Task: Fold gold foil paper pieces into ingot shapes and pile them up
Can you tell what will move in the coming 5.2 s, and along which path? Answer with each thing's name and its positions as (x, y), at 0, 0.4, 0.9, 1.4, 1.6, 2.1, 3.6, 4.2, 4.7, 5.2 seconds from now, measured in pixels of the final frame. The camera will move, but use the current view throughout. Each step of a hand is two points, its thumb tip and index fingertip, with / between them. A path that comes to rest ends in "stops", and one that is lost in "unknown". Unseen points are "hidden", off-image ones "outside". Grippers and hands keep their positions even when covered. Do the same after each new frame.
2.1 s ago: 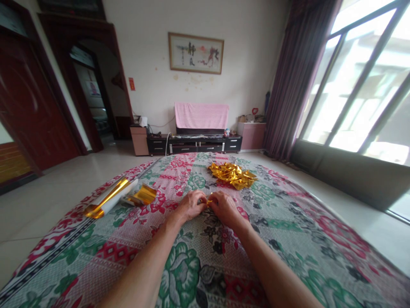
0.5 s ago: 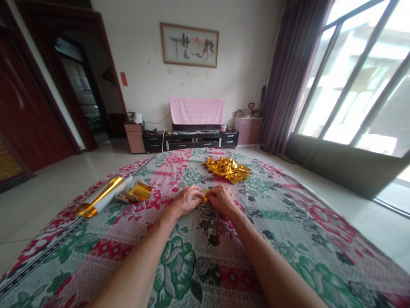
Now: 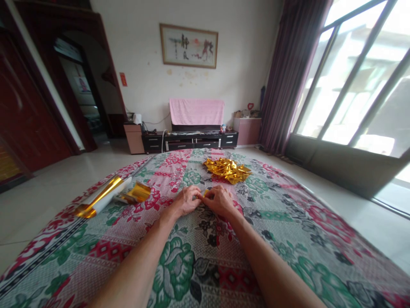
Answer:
right hand: (200, 195)/(205, 199) (210, 197)/(206, 198) (216, 192)/(208, 189) (210, 194)/(204, 189) (210, 194)/(206, 189) (210, 195)/(206, 193) (210, 196)/(204, 195) (210, 201)/(204, 201) stops

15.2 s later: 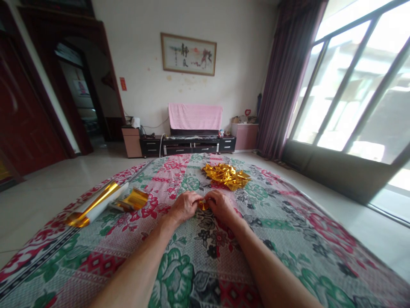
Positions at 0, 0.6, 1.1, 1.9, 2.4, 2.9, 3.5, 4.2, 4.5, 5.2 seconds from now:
small folded gold foil piece: (202, 204) (202, 205) (202, 201) (203, 199) stops
left hand: (197, 202)/(204, 201) (200, 205)/(203, 209) (201, 200)/(203, 203) (198, 196)/(203, 194) (199, 198)/(202, 201) (200, 199)/(202, 203) (200, 196)/(203, 197) stops

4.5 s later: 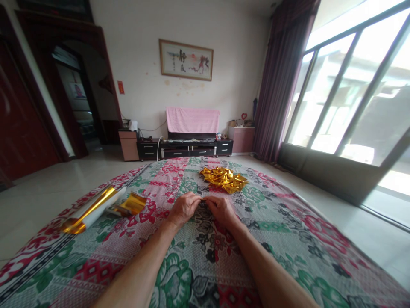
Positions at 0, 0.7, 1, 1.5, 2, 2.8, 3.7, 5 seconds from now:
left hand: (199, 200)/(203, 200) (197, 201)/(200, 201) (199, 201)/(201, 202) (201, 201)/(203, 204) (200, 201)/(204, 203) (201, 201)/(204, 201) (201, 201)/(203, 200) (197, 195)/(199, 190)
right hand: (209, 201)/(200, 200) (210, 200)/(204, 202) (210, 201)/(203, 201) (208, 203)/(201, 206) (208, 199)/(206, 207) (205, 203)/(202, 204) (207, 200)/(203, 208) (210, 195)/(208, 191)

